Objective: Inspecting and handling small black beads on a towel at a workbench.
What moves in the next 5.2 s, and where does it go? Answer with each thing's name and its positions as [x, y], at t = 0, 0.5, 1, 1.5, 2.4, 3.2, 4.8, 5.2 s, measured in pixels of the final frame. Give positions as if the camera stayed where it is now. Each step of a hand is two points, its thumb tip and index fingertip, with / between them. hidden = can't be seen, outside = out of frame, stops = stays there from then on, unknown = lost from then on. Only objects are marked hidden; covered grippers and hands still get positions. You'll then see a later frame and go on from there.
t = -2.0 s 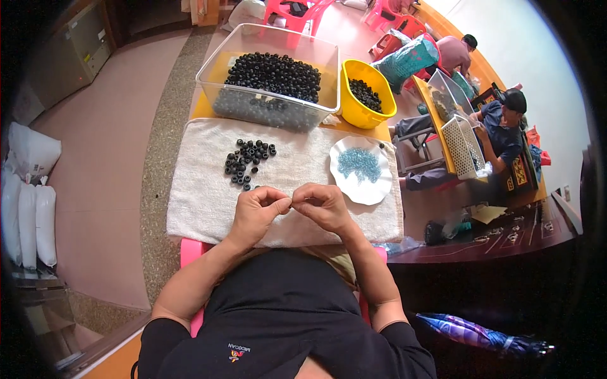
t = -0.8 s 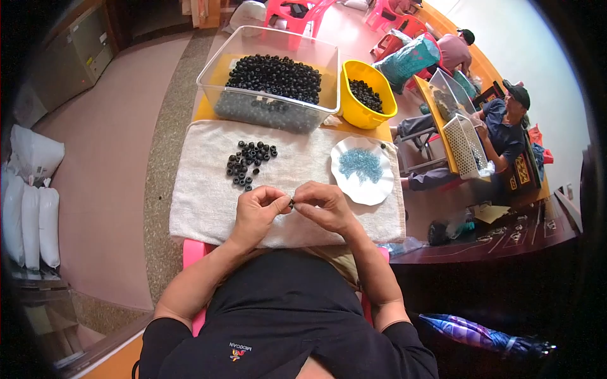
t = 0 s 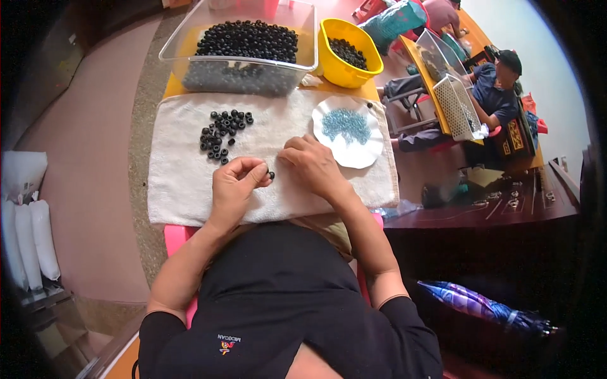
black bead: [271, 175] hidden hidden hidden [286, 183] hidden [271, 177] [271, 177]
left hand: [263, 166]/[265, 165] [271, 175]/[270, 170] [270, 175]/[270, 170] [275, 179]/[273, 175] [281, 185]/[281, 179] [277, 182]/[276, 178] [263, 166]/[265, 162] [264, 166]/[266, 162]
right hand: [292, 162]/[287, 156] [355, 151]/[357, 146] [353, 148]/[352, 144] [355, 142]/[353, 139] [288, 172]/[288, 179] [283, 180]/[281, 177] [292, 161]/[289, 157] [291, 162]/[289, 159]

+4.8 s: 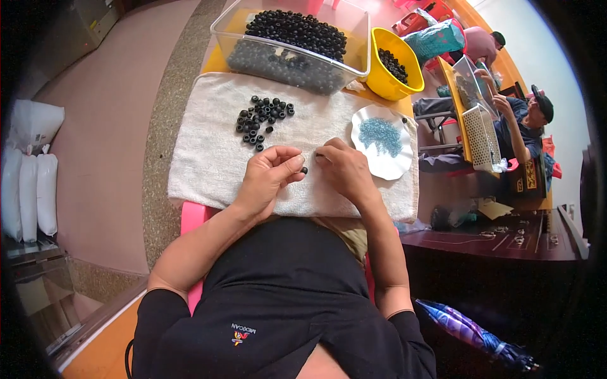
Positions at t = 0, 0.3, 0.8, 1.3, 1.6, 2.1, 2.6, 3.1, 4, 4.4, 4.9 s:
small black bead: [318, 154] [316, 155] [312, 156] [309, 157] [308, 160] [310, 164] [311, 165] [312, 167] stops
left hand: [298, 159]/[300, 154] [299, 159]/[300, 155] [298, 160]/[299, 157] [306, 169]/[307, 164] [306, 171]/[311, 163] [307, 176]/[312, 166] [308, 176]/[314, 168] [310, 179]/[313, 174] stops
right hand: [324, 159]/[322, 154] [323, 159]/[321, 156] [324, 160]/[323, 158] [315, 162]/[314, 157] [313, 167]/[313, 160] [315, 169]/[317, 163] [314, 169]/[317, 162] [316, 173]/[310, 167] [320, 174]/[316, 172] [321, 175]/[318, 171] [317, 174]/[314, 174]

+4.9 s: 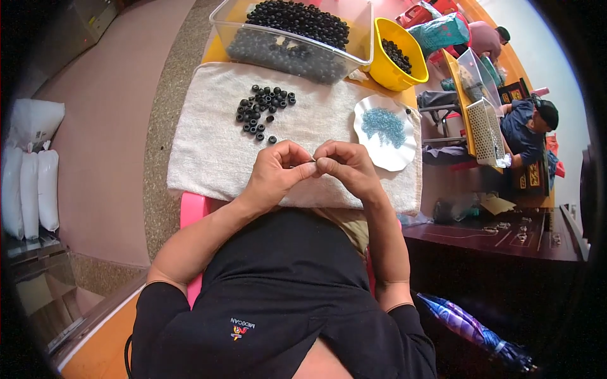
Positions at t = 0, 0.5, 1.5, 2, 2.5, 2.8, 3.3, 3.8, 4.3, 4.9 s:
small black bead: [315, 161] [314, 153] [311, 154] [332, 135] [416, 58] hidden hidden hidden hidden hidden
left hand: [314, 168]/[311, 162] [308, 158]/[303, 154] [308, 161]/[302, 154] [304, 150]/[300, 150] [300, 151]/[298, 150] [277, 126]/[275, 126] [288, 138]/[286, 135] [308, 157]/[308, 152] stops
right hand: [319, 164]/[316, 164] [318, 159]/[318, 146] [310, 164]/[314, 150] [327, 141]/[337, 128] [420, 64]/[430, 56] [334, 142]/[335, 130] [315, 162]/[314, 148] [313, 167]/[314, 152] [310, 175]/[310, 157] [351, 161]/[353, 151]

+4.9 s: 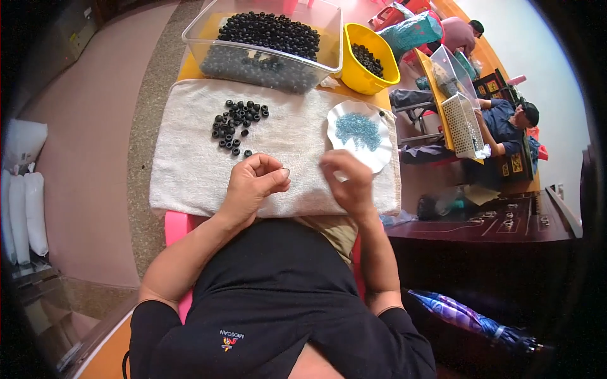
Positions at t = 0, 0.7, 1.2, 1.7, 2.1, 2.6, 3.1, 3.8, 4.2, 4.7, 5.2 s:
left hand: [284, 172]/[281, 168] [291, 181]/[289, 176] [291, 181]/[289, 177] [300, 190]/[302, 186] [301, 191]/[298, 188] [297, 183]/[299, 177] [303, 192]/[310, 184] stops
right hand: [326, 168]/[327, 159] [359, 150]/[359, 145] [356, 151]/[355, 145] [309, 191]/[308, 184] [308, 197]/[308, 190] [302, 163]/[300, 158] [248, 129]/[237, 118] [264, 139]/[261, 129] [265, 140]/[263, 132] [265, 142]/[260, 133] [269, 137]/[262, 129]

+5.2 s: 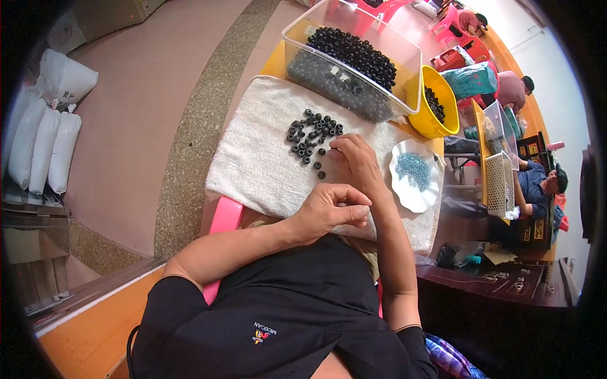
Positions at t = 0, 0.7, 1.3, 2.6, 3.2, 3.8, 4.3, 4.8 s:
black bead: hidden [357, 167] [356, 189] [356, 203] [353, 194] [351, 184] hidden hidden
left hand: [364, 211]/[368, 206] [355, 195]/[358, 192] [353, 190]/[356, 188] [354, 205]/[351, 197] [351, 198]/[346, 191] [347, 186]/[342, 182] stops
right hand: [338, 155]/[334, 146] [361, 165]/[357, 161] [361, 188]/[359, 186] [361, 206]/[358, 204] [358, 195]/[354, 194] [347, 198]/[349, 178] [343, 197]/[348, 180] [345, 193]/[351, 179]

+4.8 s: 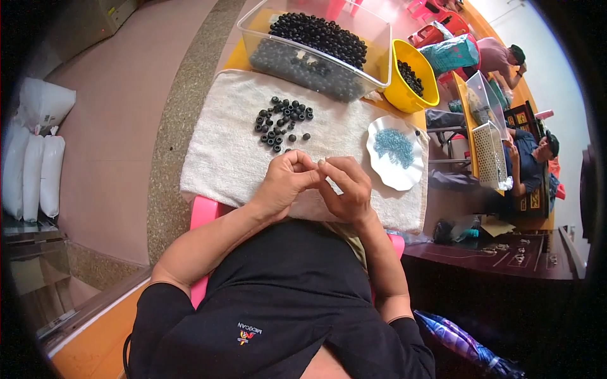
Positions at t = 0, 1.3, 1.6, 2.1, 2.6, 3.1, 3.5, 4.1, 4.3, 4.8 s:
black bead: hidden [329, 171] [330, 171] [330, 171] [325, 170] [327, 176] [327, 172] [324, 168] [323, 170] [422, 111]
left hand: [319, 172]/[313, 167] [324, 170]/[323, 167] [320, 166]/[321, 165] [324, 171]/[323, 168] [321, 171]/[322, 167] [325, 177]/[325, 174] [324, 173]/[323, 171] [318, 165]/[317, 162] stops
right hand: [320, 178]/[323, 163] [326, 178]/[338, 157] [326, 176]/[342, 155] [327, 176]/[338, 159] [328, 178]/[328, 166] [330, 179]/[328, 175] [330, 176]/[329, 171] [321, 177]/[328, 160] [319, 178]/[327, 161] [415, 112]/[425, 104]

